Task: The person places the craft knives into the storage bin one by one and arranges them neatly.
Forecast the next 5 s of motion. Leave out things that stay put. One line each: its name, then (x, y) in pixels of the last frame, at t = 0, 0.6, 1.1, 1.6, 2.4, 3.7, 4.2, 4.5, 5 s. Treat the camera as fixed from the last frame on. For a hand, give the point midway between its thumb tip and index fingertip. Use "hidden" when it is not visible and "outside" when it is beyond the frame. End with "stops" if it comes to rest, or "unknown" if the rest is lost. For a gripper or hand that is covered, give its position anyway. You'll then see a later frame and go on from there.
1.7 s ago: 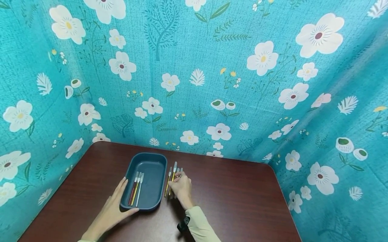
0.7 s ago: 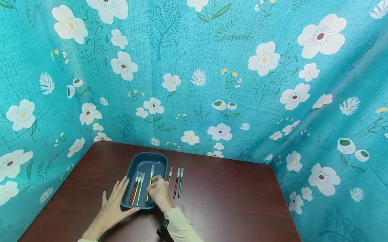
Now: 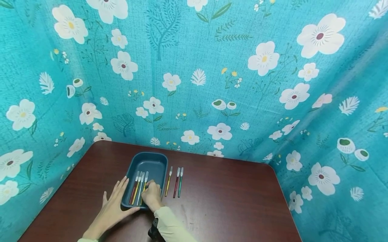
right hand: (147, 189) (147, 191) (145, 189) (145, 184) (157, 183) (178, 183) (182, 184) stops

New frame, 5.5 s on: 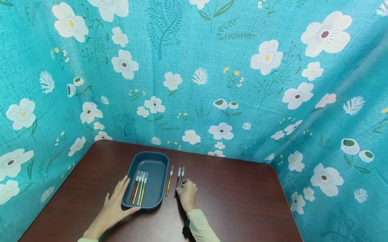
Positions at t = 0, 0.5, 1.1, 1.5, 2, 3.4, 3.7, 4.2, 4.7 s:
green craft knife: (182, 182) (183, 181) (179, 178) (172, 177) (157, 178) (145, 189) stops
right hand: (183, 185) (184, 188) (181, 181) (175, 179) (161, 180) (148, 193) (148, 191) (152, 183) (171, 179)

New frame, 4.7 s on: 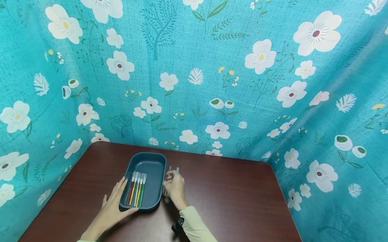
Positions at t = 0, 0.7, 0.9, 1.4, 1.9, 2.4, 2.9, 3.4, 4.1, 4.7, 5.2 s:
red craft knife: (175, 182) (176, 182) (176, 182) (176, 182) (176, 182) (176, 181) (173, 178) (165, 176) (149, 181) (145, 189) (145, 189)
right hand: (168, 179) (176, 182) (176, 183) (176, 184) (179, 184) (178, 184) (176, 181) (169, 177) (152, 181) (148, 192) (147, 191)

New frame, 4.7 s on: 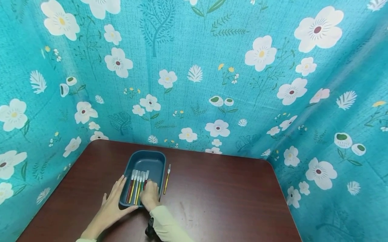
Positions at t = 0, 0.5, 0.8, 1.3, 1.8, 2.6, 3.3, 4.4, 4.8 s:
right hand: (148, 190) (146, 190) (147, 186) (153, 182) (164, 178) (174, 179) (171, 181) (172, 181) (174, 177)

